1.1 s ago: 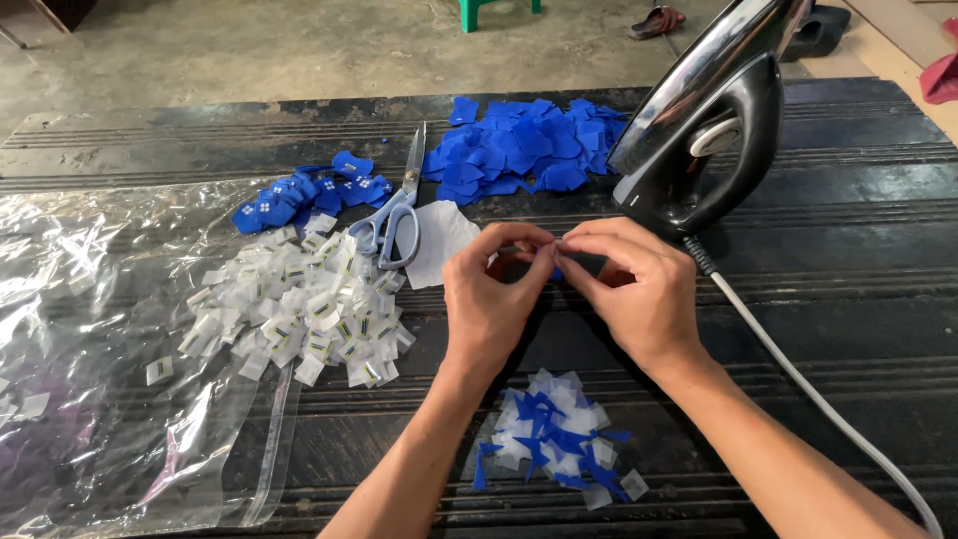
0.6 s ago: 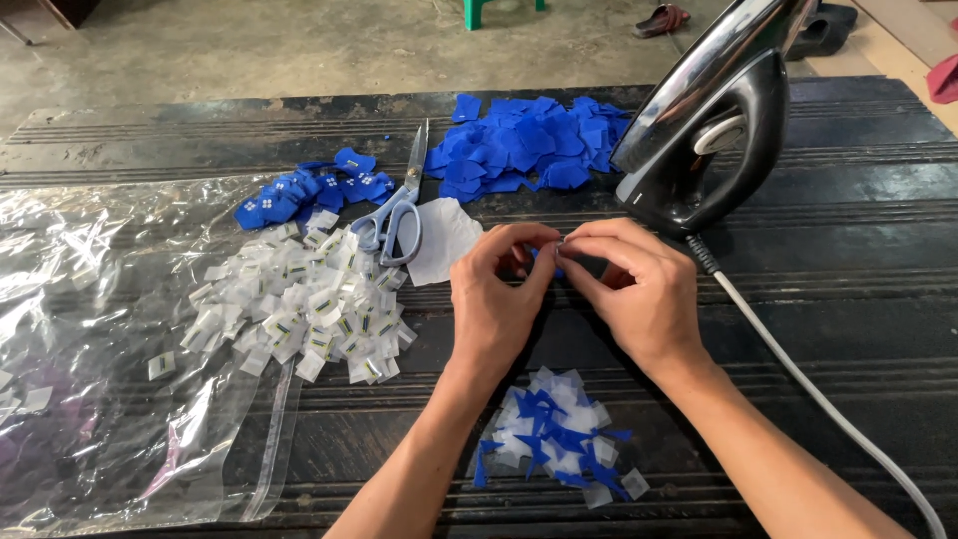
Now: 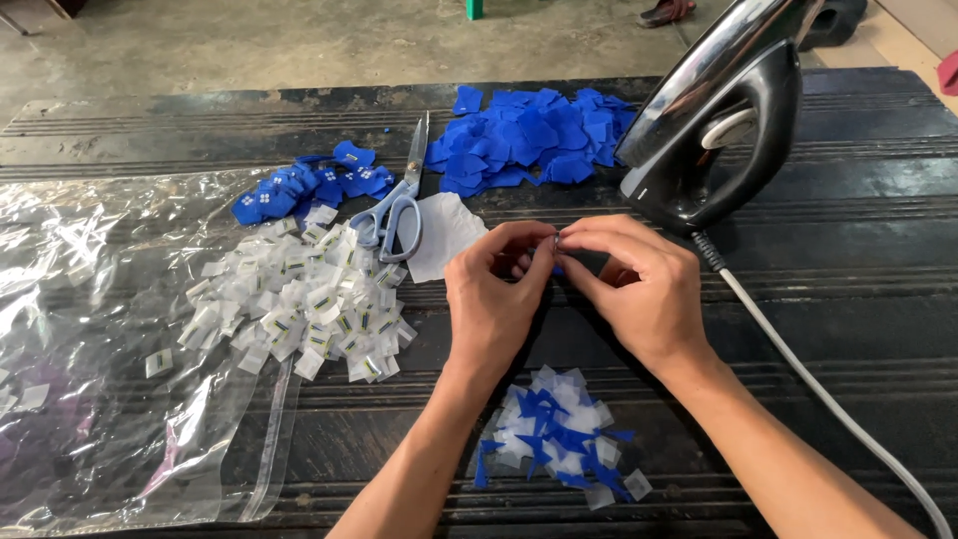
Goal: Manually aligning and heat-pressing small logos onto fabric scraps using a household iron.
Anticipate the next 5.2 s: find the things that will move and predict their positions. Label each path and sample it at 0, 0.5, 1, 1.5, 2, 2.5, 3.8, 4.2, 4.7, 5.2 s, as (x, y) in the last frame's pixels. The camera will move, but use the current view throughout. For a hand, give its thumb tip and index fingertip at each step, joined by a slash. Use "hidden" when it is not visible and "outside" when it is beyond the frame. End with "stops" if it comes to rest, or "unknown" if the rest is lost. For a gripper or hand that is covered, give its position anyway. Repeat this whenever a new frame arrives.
left hand: (548, 245)/(551, 230) (548, 268)/(541, 258) (545, 269)/(542, 261) (546, 269)/(536, 256) stops

